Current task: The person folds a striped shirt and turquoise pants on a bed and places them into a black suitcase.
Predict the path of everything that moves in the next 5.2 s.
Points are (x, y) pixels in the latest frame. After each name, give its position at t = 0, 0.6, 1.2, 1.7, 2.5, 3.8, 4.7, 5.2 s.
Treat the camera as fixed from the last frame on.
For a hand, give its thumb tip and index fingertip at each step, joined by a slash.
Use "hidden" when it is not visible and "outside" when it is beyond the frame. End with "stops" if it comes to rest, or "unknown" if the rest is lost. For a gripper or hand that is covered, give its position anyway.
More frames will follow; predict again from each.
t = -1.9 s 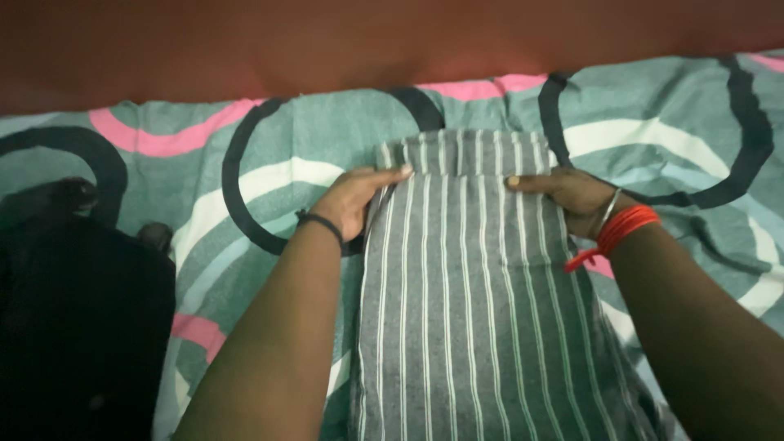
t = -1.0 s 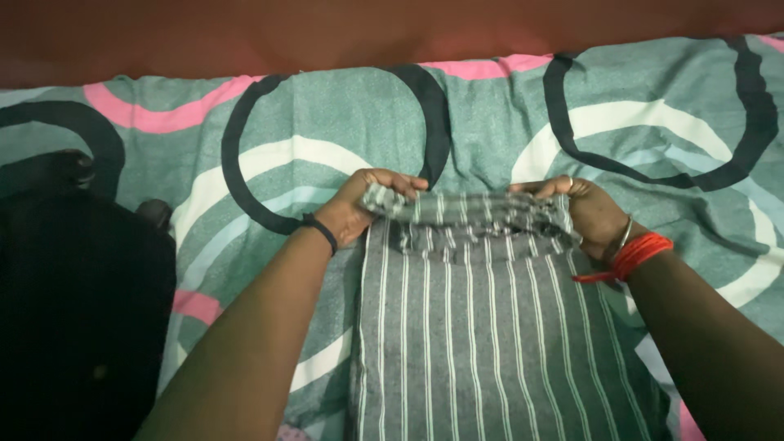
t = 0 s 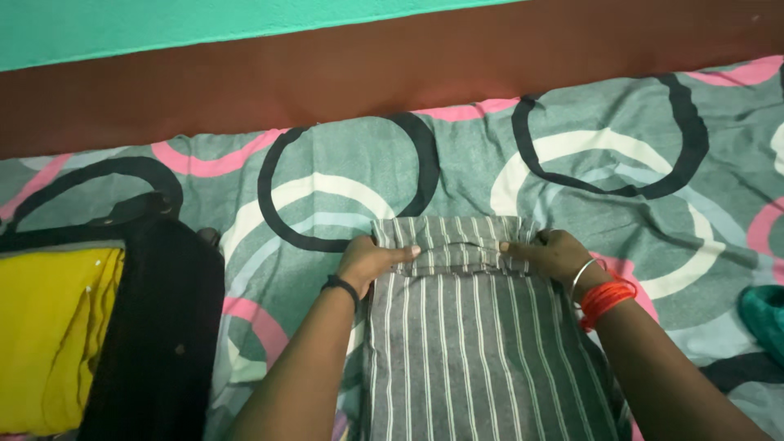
grey striped shirt: (478, 337) (462, 326) (464, 316) (464, 316) (463, 305) (466, 289) (471, 366) (471, 373)
left hand: (417, 252)/(399, 245) (409, 232)/(357, 203) (443, 353)/(403, 305) (460, 386)/(441, 327) (500, 369)/(481, 314) (507, 361)/(487, 306) (391, 330)/(386, 330) (414, 329)/(407, 311)
right hand: (507, 247)/(541, 236) (500, 229)/(537, 208) (502, 348)/(532, 300) (498, 369)/(527, 317) (481, 234)/(493, 196) (455, 217)/(457, 199) (474, 425)/(455, 388) (463, 440)/(440, 349)

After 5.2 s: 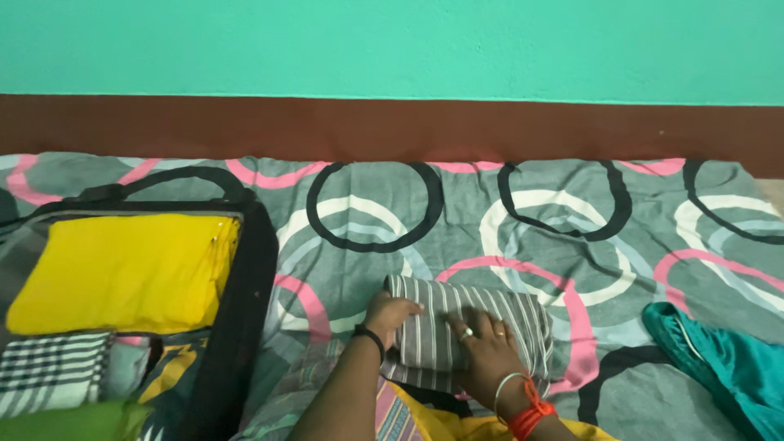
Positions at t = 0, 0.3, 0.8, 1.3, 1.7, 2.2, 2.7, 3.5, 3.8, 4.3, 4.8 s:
grey striped shirt: (466, 333) (462, 323) (465, 318) (466, 317) (467, 324) (464, 319) (463, 323) (464, 328) (464, 327) (468, 305) (467, 305)
left hand: (420, 307)/(412, 297) (417, 279)/(408, 274) (405, 232)/(379, 233) (427, 255)/(438, 286) (429, 264)/(435, 277) (420, 250)/(421, 277) (415, 277)/(410, 277) (413, 272)/(388, 273) (423, 265)/(398, 289) (419, 262)/(379, 244) (464, 299)/(449, 263)
right hand: (459, 377)/(446, 311) (470, 333)/(472, 270) (477, 291)/(483, 263) (473, 289)/(480, 266) (509, 270)/(532, 283) (500, 285)/(495, 285) (500, 296)/(497, 294) (502, 292)/(532, 295) (499, 286)/(522, 306) (502, 279)/(544, 247) (460, 310)/(480, 266)

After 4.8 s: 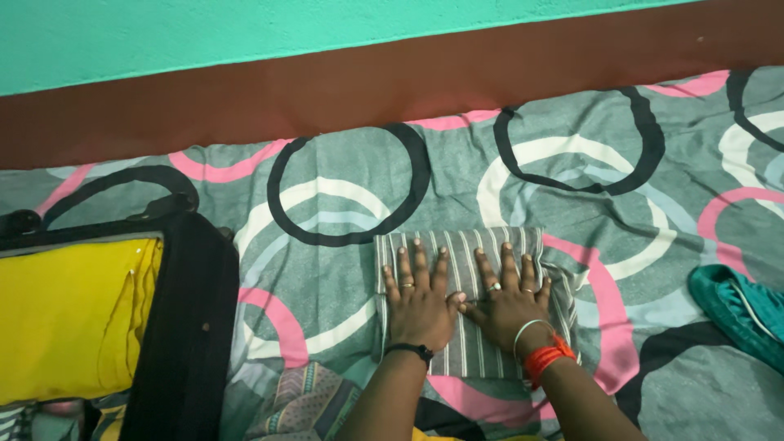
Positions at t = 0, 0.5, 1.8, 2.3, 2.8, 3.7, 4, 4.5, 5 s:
grey striped shirt: (466, 300) (461, 301) (470, 345) (468, 353) (477, 344) (477, 344) (477, 344) (477, 344) (469, 349)
left hand: (462, 293)/(441, 250) (394, 240)/(384, 237) (372, 316)/(374, 326) (382, 331)/(361, 325) (478, 337)/(468, 299) (433, 313)/(403, 289) (420, 295)/(386, 266) (461, 318)/(443, 292) (416, 303)/(362, 322)
right hand: (458, 306)/(479, 249) (523, 247)/(551, 236) (580, 326)/(567, 326) (531, 340)/(558, 329) (481, 335)/(482, 299) (518, 313)/(539, 287) (520, 302)/(555, 274) (496, 319)/(501, 289) (516, 315)/(569, 317)

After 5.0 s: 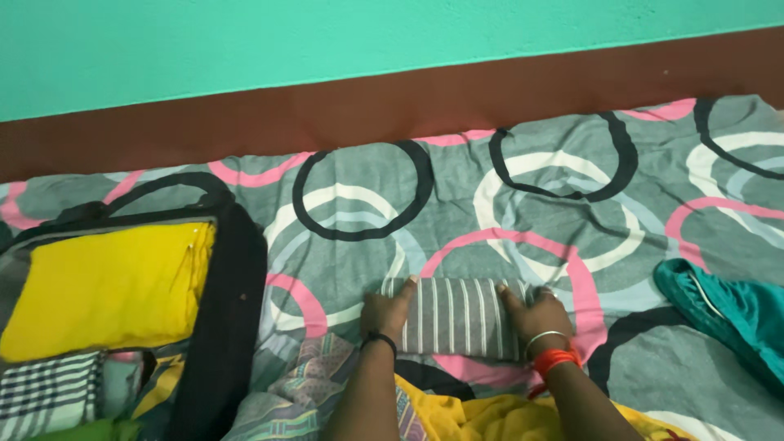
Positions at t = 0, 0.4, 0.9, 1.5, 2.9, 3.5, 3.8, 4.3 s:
grey striped shirt: (461, 317) (463, 330) (476, 340) (155, 338) (168, 340) (168, 336) (153, 343) (147, 347)
left hand: (417, 278)/(372, 297) (413, 287)/(385, 307) (407, 303)/(361, 288) (19, 311)/outside (52, 322)/(27, 321) (127, 322)/(88, 309) (143, 339)/(93, 318) (53, 378)/(11, 396)
right hand: (499, 287)/(544, 293) (507, 300)/(506, 310) (532, 309)/(515, 318) (185, 314)/(206, 315) (167, 341)/(213, 320) (177, 347)/(226, 318) (170, 367)/(215, 318) (126, 359)/(171, 339)

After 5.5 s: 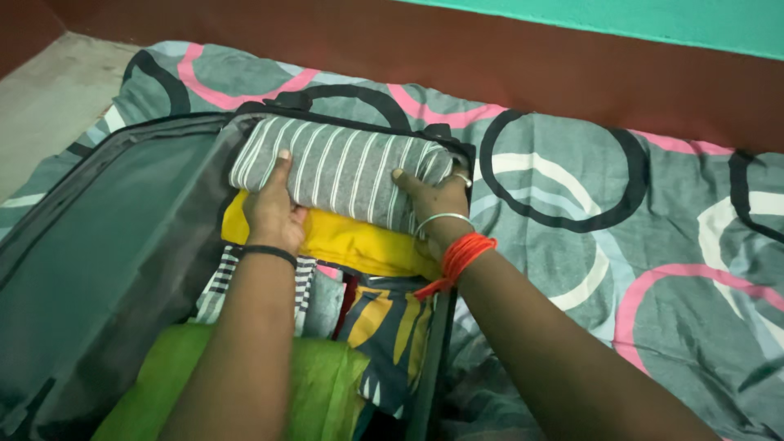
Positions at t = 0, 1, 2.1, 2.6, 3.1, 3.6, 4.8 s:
grey striped shirt: (343, 173) (354, 169) (348, 202) stops
left hand: (285, 157)/(272, 156) (354, 157)/(338, 133) (625, 325)/(577, 262) outside outside outside (617, 334)/(645, 302)
right hand: (397, 171)/(447, 156) (363, 193)/(391, 145) (576, 363)/(589, 297) outside outside outside (770, 379)/outside

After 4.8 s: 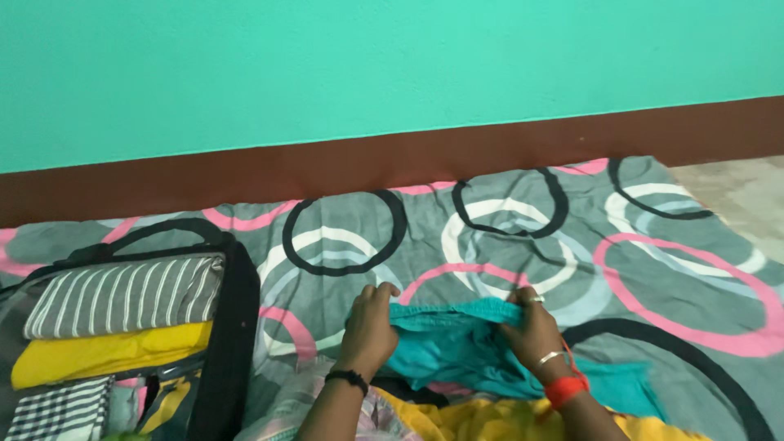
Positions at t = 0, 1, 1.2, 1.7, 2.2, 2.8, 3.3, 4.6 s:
turquoise pants: (478, 353) (476, 336) (476, 335) (491, 333) (480, 333) (492, 327) (447, 321) (412, 281)
left hand: (386, 322)/(394, 294) (407, 315)/(403, 301) (410, 320)/(405, 310) (429, 343)/(440, 314) (428, 349)/(412, 289) (428, 308)/(393, 279) (416, 299)/(387, 268) (356, 263)/(345, 228)
right hand: (498, 320)/(512, 298) (519, 287)/(517, 267) (519, 286)/(516, 267) (532, 283)/(535, 272) (504, 290)/(490, 283) (443, 331)/(446, 318) (444, 337)/(438, 299) (439, 329)/(448, 308)

